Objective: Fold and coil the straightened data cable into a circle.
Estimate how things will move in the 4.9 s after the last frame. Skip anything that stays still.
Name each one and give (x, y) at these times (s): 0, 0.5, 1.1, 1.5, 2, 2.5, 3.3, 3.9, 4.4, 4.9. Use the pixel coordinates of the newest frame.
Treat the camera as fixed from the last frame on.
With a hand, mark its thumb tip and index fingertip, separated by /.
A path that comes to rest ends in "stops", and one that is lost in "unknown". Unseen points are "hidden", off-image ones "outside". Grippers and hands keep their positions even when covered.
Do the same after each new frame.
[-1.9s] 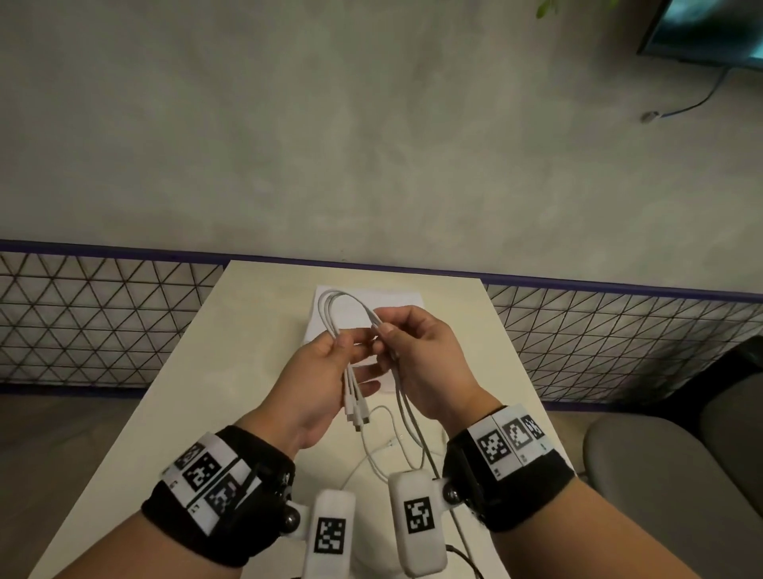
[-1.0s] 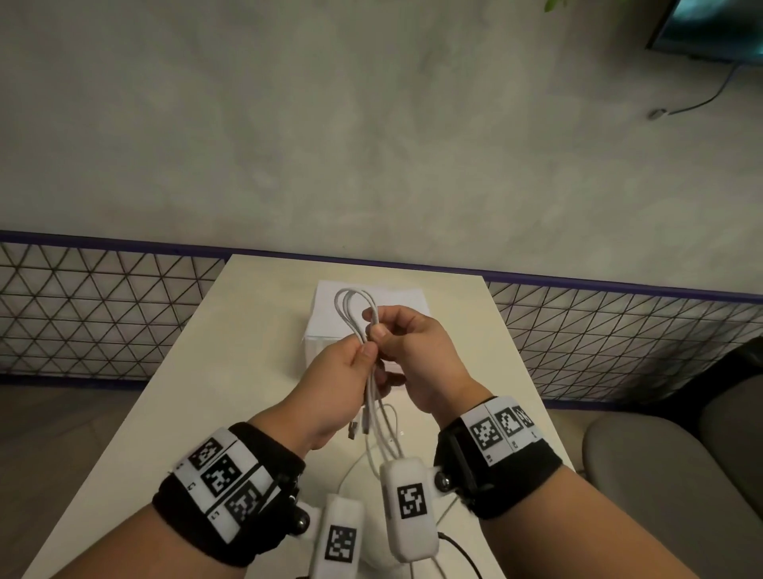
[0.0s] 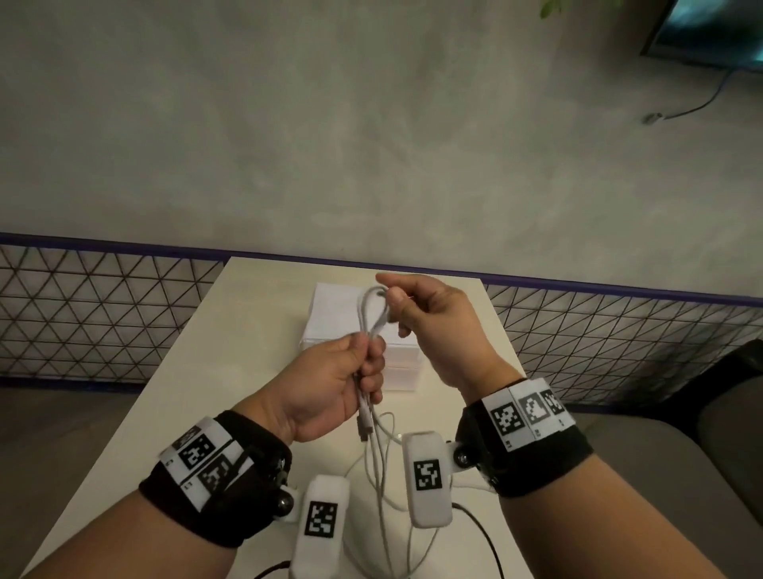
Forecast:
white data cable: (366, 358) (326, 326) (299, 313) (312, 321) (359, 337) (358, 356) (344, 351) (363, 350) (372, 362) (369, 375)
left hand: (369, 333)/(384, 352) (315, 291)/(332, 304) (278, 279)/(291, 280) (303, 286)/(320, 287) (352, 310)/(380, 307) (351, 320)/(366, 342) (324, 306)/(348, 333) (352, 312)/(364, 336) (369, 331)/(380, 354) (379, 344)/(398, 372)
right hand: (387, 293)/(378, 278) (375, 359)/(366, 371) (381, 395)/(363, 393) (375, 376)/(358, 364) (356, 331)/(352, 323) (359, 330)/(387, 317) (356, 361)/(376, 332) (375, 332)/(379, 340) (384, 312)/(377, 302) (403, 309)/(383, 301)

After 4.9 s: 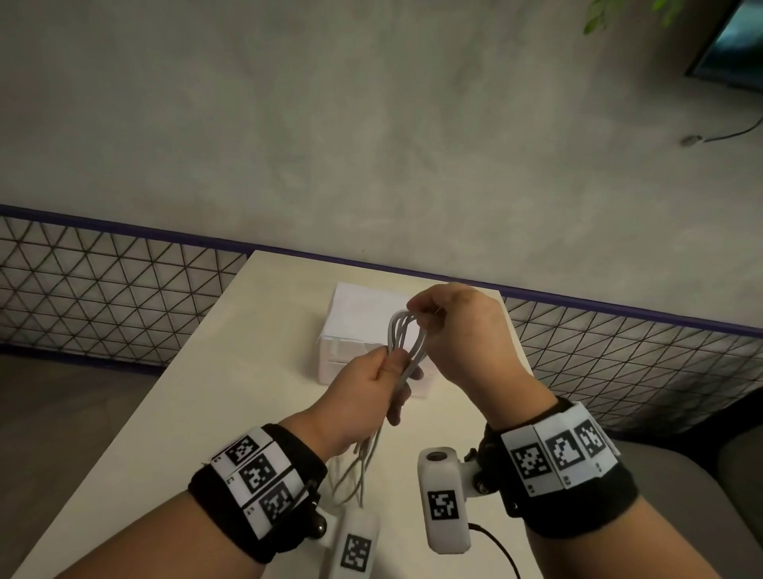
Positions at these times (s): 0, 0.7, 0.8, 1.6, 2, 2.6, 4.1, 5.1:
white data cable: (389, 376) (388, 387) (390, 384) (340, 311) (327, 307) (324, 306) (385, 369) (383, 352)
left hand: (401, 346)/(417, 376) (405, 344)/(415, 390) (406, 346)/(427, 389) (327, 275)/(343, 293) (304, 266)/(319, 280) (313, 267)/(333, 278) (404, 350)/(400, 376) (390, 320)/(405, 338)
right hand: (427, 313)/(408, 305) (421, 337)/(399, 309) (423, 329)/(405, 306) (412, 337)/(404, 336) (387, 363)/(371, 355) (394, 379)/(374, 374) (409, 312)/(405, 306) (412, 323)/(411, 313)

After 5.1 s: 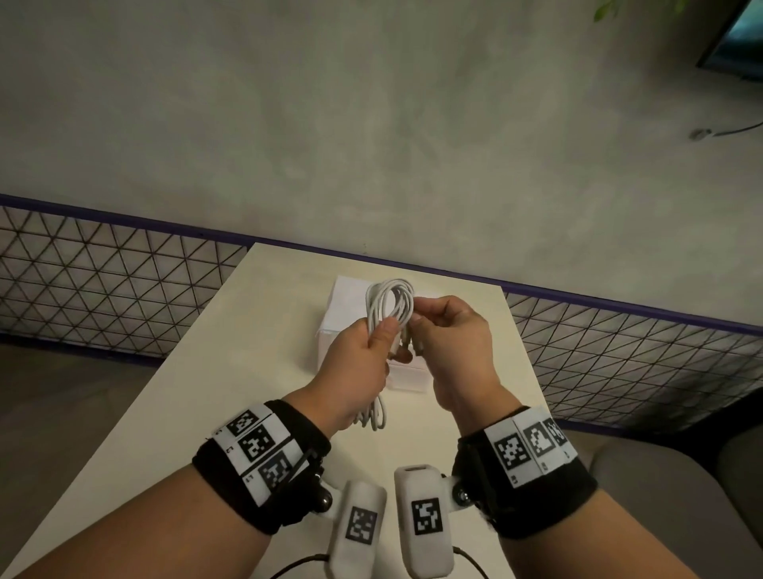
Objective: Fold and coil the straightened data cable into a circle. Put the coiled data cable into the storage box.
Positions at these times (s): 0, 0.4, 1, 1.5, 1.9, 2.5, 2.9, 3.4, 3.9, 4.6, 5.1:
white data cable: (381, 346) (379, 344) (392, 358) (391, 382) (393, 371) (393, 384) (395, 374) (358, 329) (349, 340) (361, 351) (384, 348)
left hand: (389, 314)/(404, 333) (393, 310)/(406, 327) (406, 354)/(415, 370) (420, 366)/(432, 379) (413, 344)/(430, 352) (419, 363)/(430, 378) (419, 344)/(427, 358) (354, 300)/(362, 298) (345, 310)/(350, 310) (366, 343)/(397, 342) (377, 374)/(390, 351)
right hand: (411, 318)/(411, 308) (402, 331)/(395, 302) (379, 310)/(383, 299) (390, 303)/(390, 321) (427, 288)/(406, 279) (406, 327)/(396, 306) (400, 306)/(394, 284) (394, 350)/(379, 346) (380, 362)/(380, 335) (369, 359)/(365, 345) (390, 365)/(390, 356)

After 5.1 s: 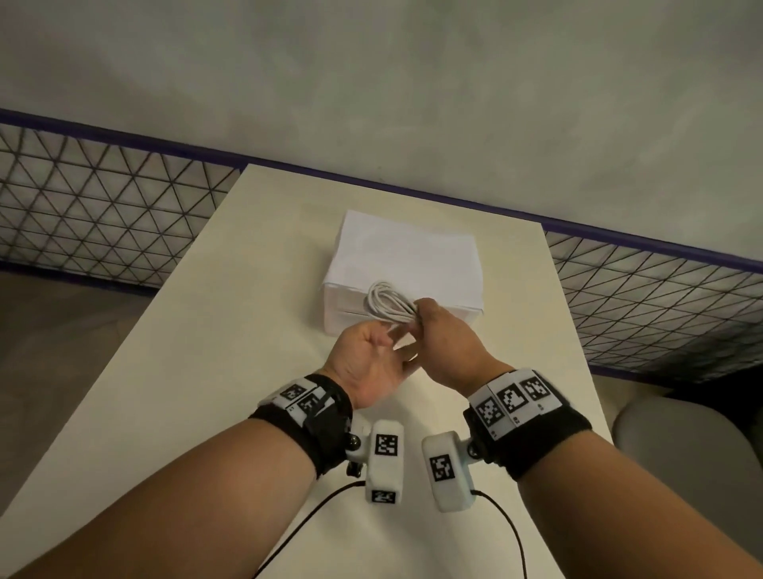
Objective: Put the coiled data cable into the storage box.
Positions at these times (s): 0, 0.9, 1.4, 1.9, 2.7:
white data cable: (405, 310) (401, 314) (374, 360) (386, 367) hidden
translucent plastic storage box drawer: (379, 321) (379, 358) (377, 380) (390, 380) (394, 325)
left hand: (396, 344)/(413, 314) (384, 361)/(391, 373) (367, 401)/(365, 368) (375, 402)/(376, 354) (354, 336)/(358, 325)
right hand: (413, 333)/(412, 320) (409, 323)/(411, 318) (391, 369)/(385, 362) (390, 417)/(402, 347) (435, 350)/(427, 334)

